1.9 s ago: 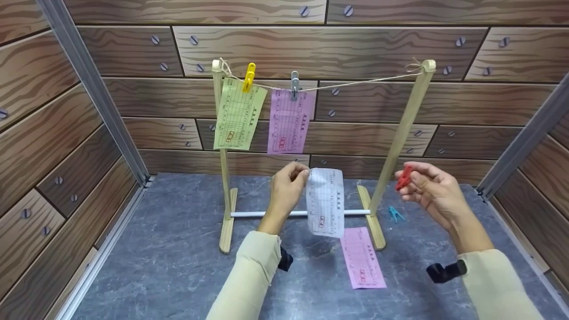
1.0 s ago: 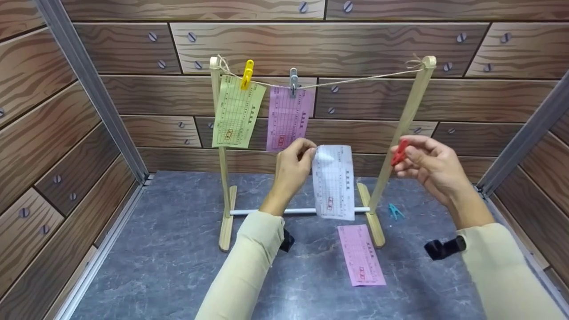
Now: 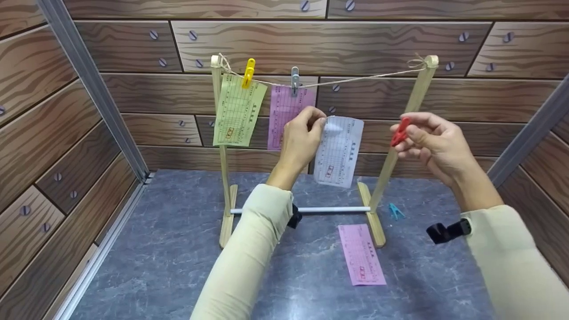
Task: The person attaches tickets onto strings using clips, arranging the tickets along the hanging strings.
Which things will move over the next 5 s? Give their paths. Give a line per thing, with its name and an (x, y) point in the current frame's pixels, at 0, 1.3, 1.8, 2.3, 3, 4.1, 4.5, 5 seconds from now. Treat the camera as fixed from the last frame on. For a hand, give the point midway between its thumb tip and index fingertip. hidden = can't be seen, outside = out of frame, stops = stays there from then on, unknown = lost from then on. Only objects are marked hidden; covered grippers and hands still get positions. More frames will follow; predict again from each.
white paper ticket: (339, 151) (345, 127) (348, 121) (346, 119) (340, 122) (348, 116) (346, 120) (343, 124)
red clothespin: (400, 132) (372, 67) (356, 72) (344, 78) (344, 79) (342, 83) stops
left hand: (331, 125) (335, 98) (334, 95) (333, 93) (333, 92) (336, 114) (334, 116) (331, 114)
right hand: (407, 128) (381, 68) (362, 63) (350, 71) (348, 78) (385, 88) (372, 98) (365, 98)

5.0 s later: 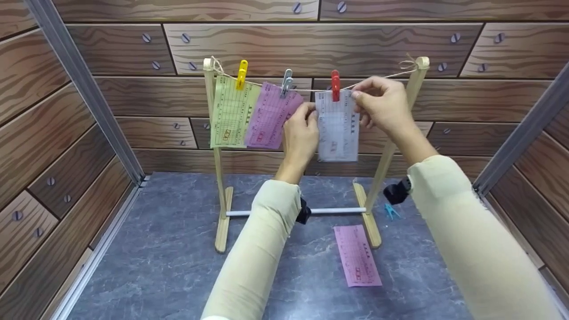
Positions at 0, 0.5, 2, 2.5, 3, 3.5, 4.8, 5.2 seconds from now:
pink paper ticket: (357, 255) (357, 255) (357, 255) (359, 261) (356, 253) (350, 249) (351, 227) (354, 209)
blue clothespin: (391, 211) (391, 211) (393, 211) (392, 211) (394, 213) (401, 212) (424, 177) (427, 162)
left hand: (325, 116) (329, 125) (346, 236) (344, 238) (341, 237) (337, 230) (338, 208) (341, 189)
right hand: (358, 100) (367, 99) (401, 218) (400, 221) (403, 223) (412, 220) (437, 174) (439, 159)

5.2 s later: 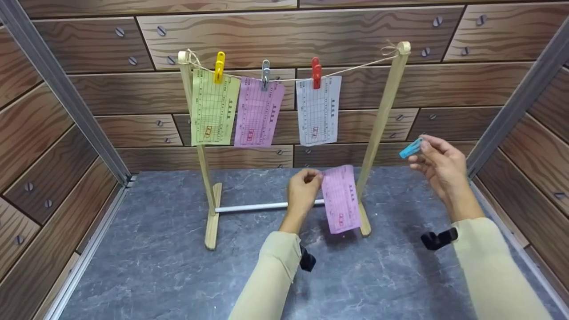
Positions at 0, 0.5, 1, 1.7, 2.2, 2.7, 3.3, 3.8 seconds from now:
pink paper ticket: (340, 199) (347, 176) (355, 146) (370, 109) (374, 103) (377, 101) (375, 103) (372, 103)
blue clothespin: (411, 148) (402, 132) (398, 110) (414, 72) (391, 51) (385, 49) (376, 54) (371, 60)
left hand: (328, 180) (334, 155) (340, 124) (353, 89) (358, 79) stops
right hand: (424, 145) (413, 129) (408, 107) (425, 70) (398, 48) (391, 41) (381, 44) (375, 52)

